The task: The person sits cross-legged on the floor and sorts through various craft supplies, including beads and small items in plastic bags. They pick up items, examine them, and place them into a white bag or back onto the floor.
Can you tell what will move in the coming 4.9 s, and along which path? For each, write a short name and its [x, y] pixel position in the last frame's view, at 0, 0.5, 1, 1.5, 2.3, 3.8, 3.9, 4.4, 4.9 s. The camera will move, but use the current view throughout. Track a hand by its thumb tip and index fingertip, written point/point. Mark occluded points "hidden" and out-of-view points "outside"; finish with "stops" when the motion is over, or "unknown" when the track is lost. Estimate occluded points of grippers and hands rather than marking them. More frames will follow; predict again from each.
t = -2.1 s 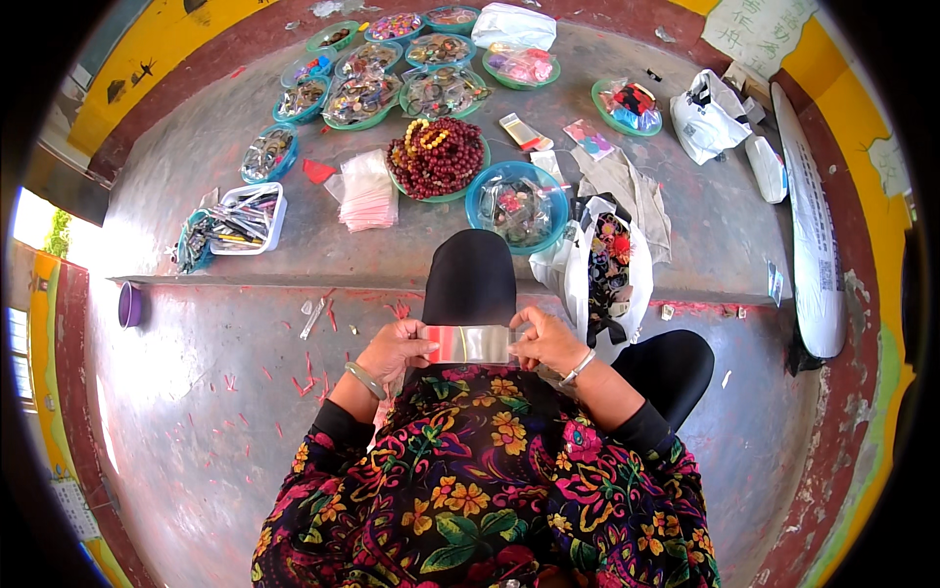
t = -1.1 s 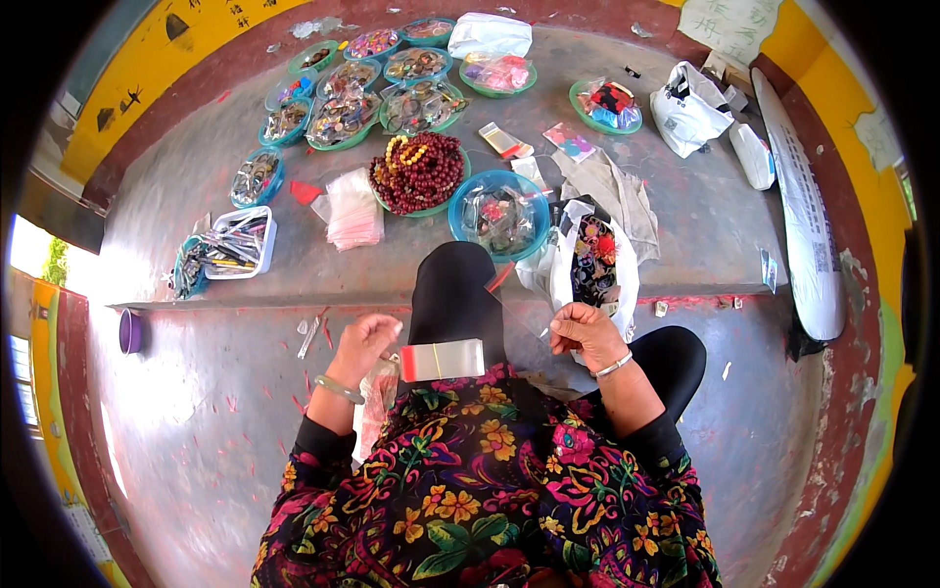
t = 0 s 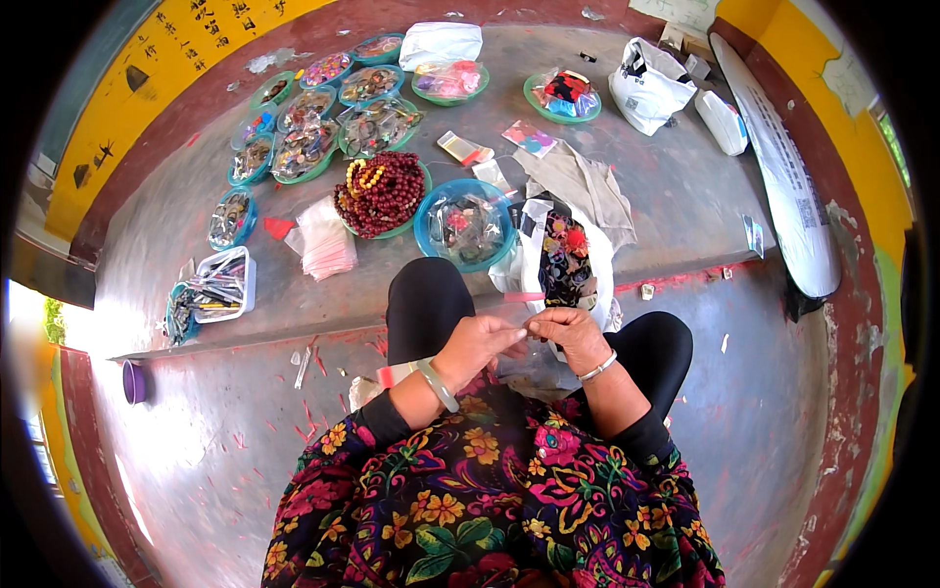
single clear red-edged plastic bag: [526, 325] [536, 320] [529, 326] [520, 338] [514, 365] [528, 353] [530, 354] [512, 379] hidden
left hand: [519, 331]/[524, 338] [515, 335]/[513, 330] [506, 316]/[507, 308] [512, 334]/[519, 330] [508, 366]/[507, 366] [515, 358]/[522, 329] [518, 365]/[531, 342] [516, 380]/[518, 364] [513, 391]/[522, 375]
right hand: [534, 326]/[528, 324] [539, 325]/[543, 326] [529, 330]/[537, 333] [521, 345]/[529, 338] [529, 363]/[528, 358] [530, 353]/[530, 350] [530, 353]/[526, 349] [518, 368]/[513, 374] [512, 375]/[520, 396]

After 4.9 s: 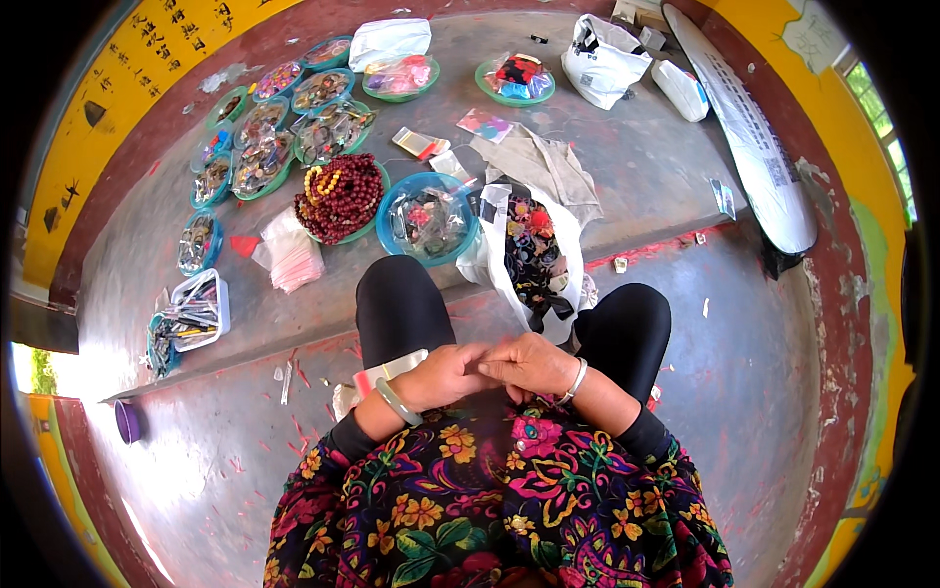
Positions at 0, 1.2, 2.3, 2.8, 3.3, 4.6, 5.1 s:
single clear red-edged plastic bag: hidden [482, 349] [463, 346] [466, 342] [469, 339] [481, 346] [486, 348]
black hair tie with green ornament: hidden hidden hidden [513, 275] [513, 313] [490, 328] [493, 337]
left hand: [491, 380]/[498, 363] [468, 336]/[479, 328] [456, 329]/[466, 326] [456, 326]/[467, 322] [467, 327]/[480, 324] [478, 330]/[493, 333] [484, 340]/[501, 342]
right hand: [487, 365]/[498, 385] [487, 352]/[499, 353] [530, 245]/[527, 242] [520, 269]/[523, 266] [514, 306]/[523, 298] [503, 333]/[490, 320] [494, 346]/[487, 322]

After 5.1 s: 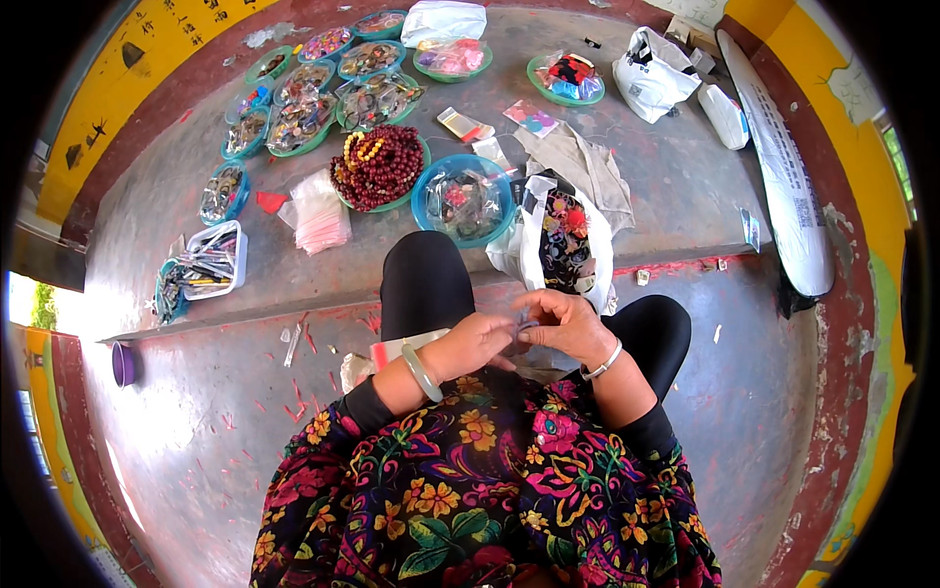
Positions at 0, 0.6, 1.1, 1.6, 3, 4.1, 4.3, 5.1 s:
single clear red-edged plastic bag: [513, 335] [510, 333] [513, 331] [521, 322] [522, 332] [513, 323] [518, 327] [494, 270]
black hair tie with green ornament: [523, 325] [519, 330] [522, 329] [534, 311] [530, 320] [525, 316] [531, 316] [502, 282]
left hand: [512, 327]/[527, 331] [507, 310]/[524, 312] [512, 309]/[529, 311] [520, 329]/[527, 316] [513, 326]/[526, 322] [503, 309]/[517, 300] [511, 317]/[522, 309] [492, 291]/[510, 275]
right hand: [522, 334]/[519, 310] [518, 353]/[516, 329] [519, 357]/[529, 336] [530, 329]/[525, 318] [538, 343]/[526, 341] [540, 319]/[528, 319] [533, 329]/[528, 336] [541, 301]/[514, 289]

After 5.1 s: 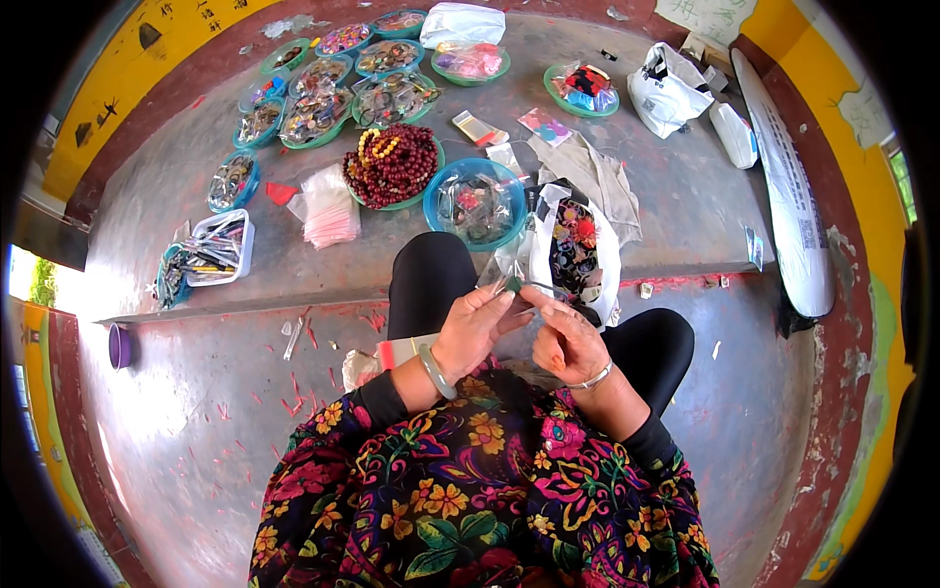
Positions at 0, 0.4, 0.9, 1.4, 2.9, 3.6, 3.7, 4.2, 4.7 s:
single clear red-edged plastic bag: [507, 275] [512, 273] [513, 273] [510, 268] [539, 305] stops
black hair tie with green ornament: [514, 287] [518, 285] [518, 283] [511, 267] [547, 310] [550, 317] [548, 317] [543, 320] [538, 320]
left hand: [503, 296]/[522, 281] [503, 295]/[523, 282] [501, 298]/[524, 296] [483, 275]/[510, 272] [526, 298]/[541, 297] [530, 307]/[549, 293] [530, 307]/[549, 293] [534, 310]/[554, 294] [531, 308]/[547, 296]
right hand: [552, 308]/[526, 294] [550, 316]/[526, 295] [550, 319]/[524, 292] [559, 308]/[557, 284] [559, 309]/[557, 306] [572, 311]/[564, 294] [570, 313]/[563, 296] [555, 322]/[554, 309] [546, 317]/[546, 307]

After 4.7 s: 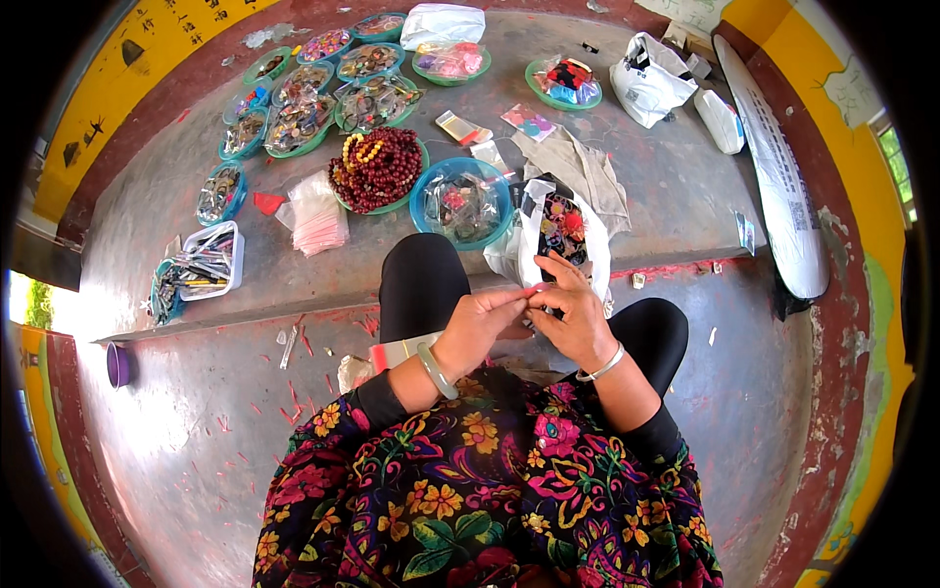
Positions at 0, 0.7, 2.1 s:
right hand: [536, 312]/[535, 302] [551, 303]/[560, 278] [543, 311]/[539, 294]

